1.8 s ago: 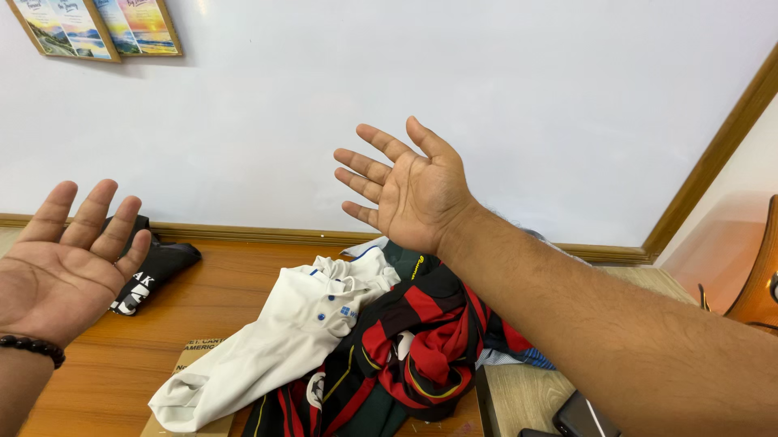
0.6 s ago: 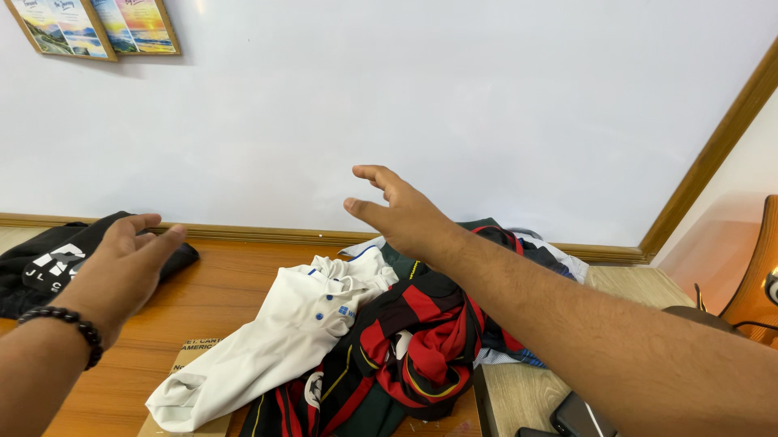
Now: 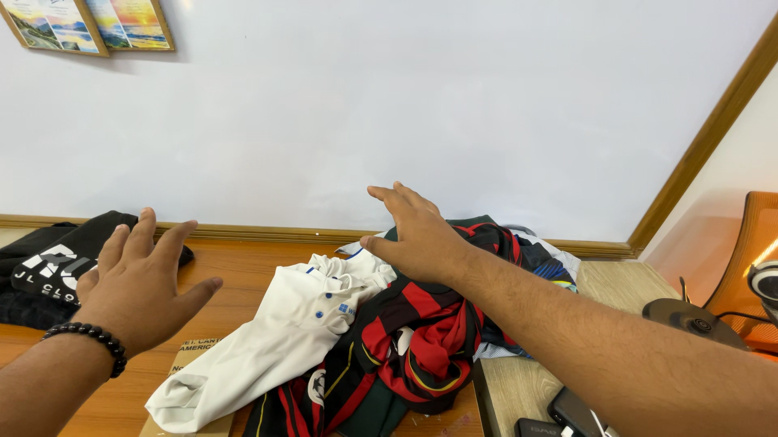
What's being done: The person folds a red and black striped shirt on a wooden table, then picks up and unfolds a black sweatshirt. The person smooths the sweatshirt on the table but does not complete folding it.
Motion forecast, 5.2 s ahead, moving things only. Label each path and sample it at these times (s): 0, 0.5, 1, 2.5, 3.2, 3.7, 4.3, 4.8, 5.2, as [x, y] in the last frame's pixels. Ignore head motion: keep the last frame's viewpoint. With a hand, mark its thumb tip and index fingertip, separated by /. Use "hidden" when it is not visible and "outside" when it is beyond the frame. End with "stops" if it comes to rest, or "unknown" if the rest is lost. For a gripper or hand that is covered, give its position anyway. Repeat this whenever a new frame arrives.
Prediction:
red and black striped shirt: [396, 341] [396, 341] [396, 341] [396, 341] [396, 341] [401, 330] [389, 335] [350, 314] [349, 345]
left hand: [218, 285]/[192, 221] [232, 288]/[215, 226] [249, 292]/[247, 236] [254, 312]/[260, 282] [273, 355]/[264, 320] [332, 406]/[322, 377] [365, 345]/[349, 286] [291, 169]/[329, 186] [262, 227]/[247, 241]
right hand: [366, 246]/[374, 188] [358, 248]/[369, 193] [344, 257]/[362, 205] [324, 284]/[346, 230] [360, 304]/[371, 249] [432, 389]/[423, 336] [373, 247]/[373, 251] [365, 268]/[356, 240] [355, 253]/[353, 259]

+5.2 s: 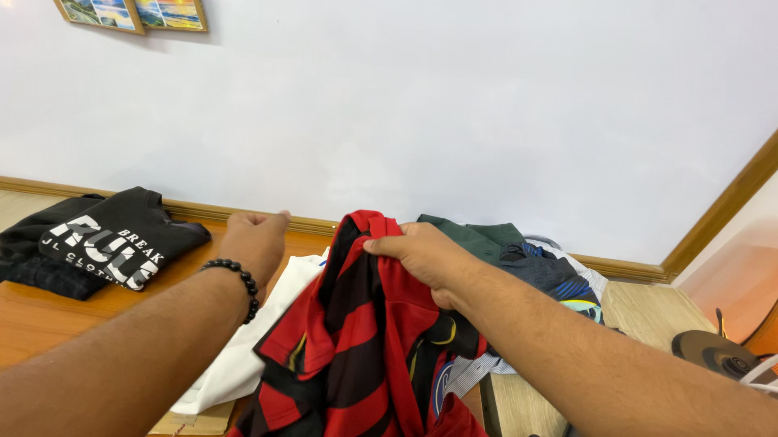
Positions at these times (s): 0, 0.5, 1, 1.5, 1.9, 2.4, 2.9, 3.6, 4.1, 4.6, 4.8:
red and black striped shirt: [359, 334] [350, 326] [354, 335] [357, 335] [344, 335] [334, 333] [319, 327] [325, 345] [309, 324] [322, 312] [316, 324]
left hand: [286, 211]/[271, 224] [373, 264]/[347, 240] [296, 169]/[300, 190] [352, 254]/[351, 243] [320, 203]/[304, 201] [245, 224]/[234, 236] [254, 240]/[231, 247] [326, 298]/[311, 248] [324, 197]/[324, 212] [275, 214]/[269, 222] [309, 240]/[297, 210]
right hand: [372, 245]/[370, 251] [351, 212]/[353, 163] [356, 231]/[363, 249] [373, 188]/[357, 199] [368, 224]/[365, 234] [364, 282]/[372, 265] [400, 205]/[404, 229] [368, 246]/[368, 257] [335, 268]/[357, 238] [396, 183]/[375, 192] [364, 208]/[352, 219]

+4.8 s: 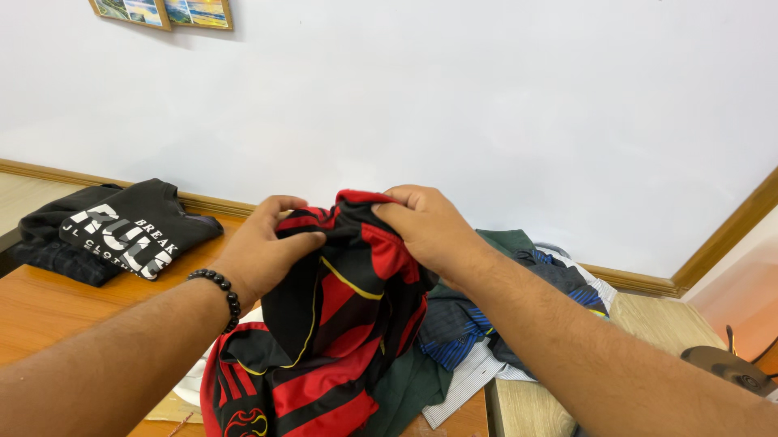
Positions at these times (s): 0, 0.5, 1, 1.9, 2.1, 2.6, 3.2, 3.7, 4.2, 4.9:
red and black striped shirt: [322, 322] [321, 320] [319, 306] [320, 300] [314, 276] [326, 299] [320, 266] [334, 284] [318, 343] [269, 345]
left hand: [319, 238]/[307, 208] [293, 197]/[297, 210] [272, 192]/[289, 219] [313, 169]/[370, 219] [263, 119]/[350, 149] [291, 179]/[363, 221] [269, 119]/[309, 136] [192, 153]/[217, 183] [232, 258]/[240, 300] [89, 271]/[124, 293]
right hand: [375, 209]/[363, 219] [382, 278]/[383, 257] [406, 195]/[388, 204] [396, 158]/[362, 177] [380, 177]/[355, 198] [388, 190]/[365, 201] [370, 224]/[355, 249] [388, 283]/[374, 259] [379, 256]/[391, 263] [344, 361]/[348, 353]

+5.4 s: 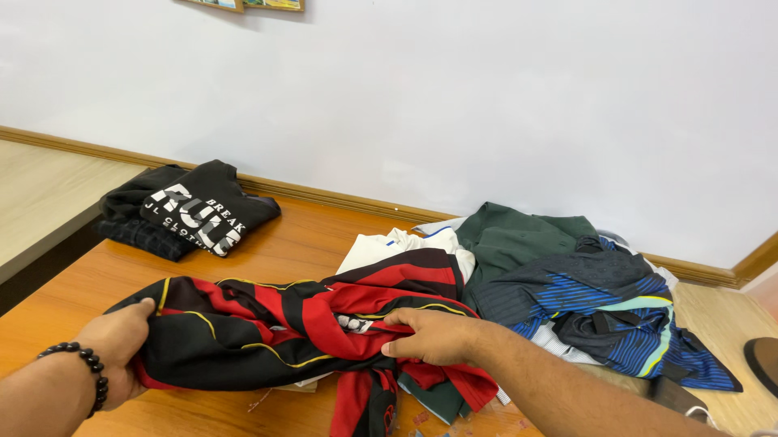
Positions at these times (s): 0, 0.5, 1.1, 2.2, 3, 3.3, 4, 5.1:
red and black striped shirt: [310, 330] [291, 341] [294, 341] [336, 333] [337, 324] [333, 340] [308, 360] [331, 380]
left hand: [157, 304]/[165, 324] [107, 328]/[101, 351] [252, 387]/[253, 345] [286, 323]/[284, 304] [232, 230]/[240, 224] [232, 294]/[216, 261] [211, 416]/[234, 399] outside
right hand: [386, 352]/[385, 327] [392, 378]/[398, 351] [386, 365]/[415, 374] [420, 239]/[403, 234] [444, 234]/[439, 254] [442, 303]/[442, 295] [464, 331]/[459, 308] [440, 408]/[464, 403]

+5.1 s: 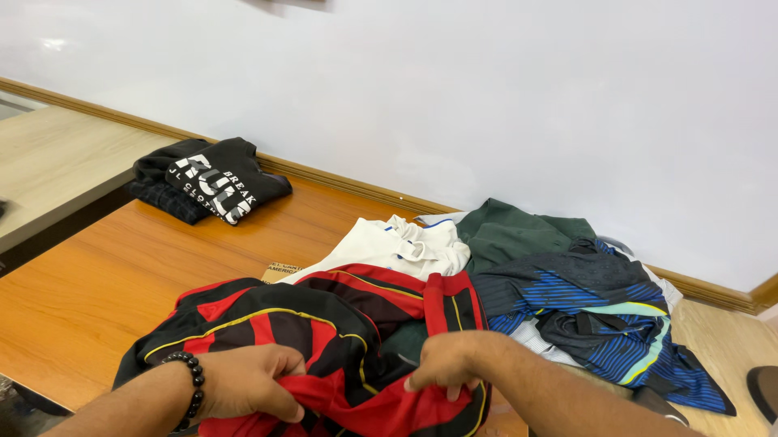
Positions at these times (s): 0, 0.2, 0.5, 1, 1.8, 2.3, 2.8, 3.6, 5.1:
red and black striped shirt: [310, 346] [297, 332] [318, 307] [323, 286] [285, 269] [274, 305] [274, 305] [287, 306] [375, 274]
left hand: [299, 417]/[296, 401] [301, 424]/[302, 403] [291, 335]/[283, 326] [296, 290]/[271, 227] [191, 169]/[180, 180] [222, 345]/[229, 317] [231, 346]/[245, 294] [285, 195]/[277, 190] [315, 332]/[309, 314]
right hand: [411, 388]/[438, 388] [414, 261]/[430, 252] [431, 181]/[460, 143] [483, 119]/[417, 131] [438, 176]/[455, 162] [386, 275]/[391, 279] [366, 351]/[368, 349] [331, 279]/[312, 308] [493, 128]/[470, 136]

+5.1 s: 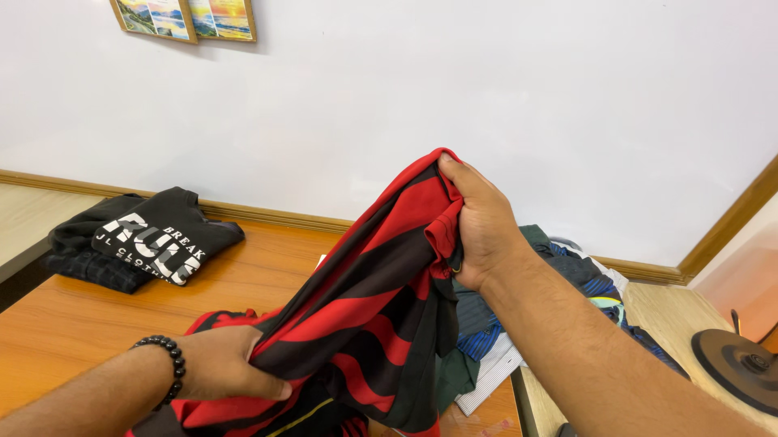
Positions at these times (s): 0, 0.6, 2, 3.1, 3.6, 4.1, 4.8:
red and black striped shirt: [346, 316] [367, 319] [332, 318] [280, 353] [276, 355] [266, 352] [262, 360]
left hand: [290, 395]/[280, 371] [280, 416]/[269, 403] [192, 366]/[194, 350] [215, 436]/[236, 399] outside outside/[201, 396] outside
right hand: [446, 157]/[426, 166] [493, 148]/[473, 156] [483, 173]/[466, 174] outside/[381, 397] [393, 396]/[397, 392] [367, 360]/[398, 359] [394, 317]/[396, 315]

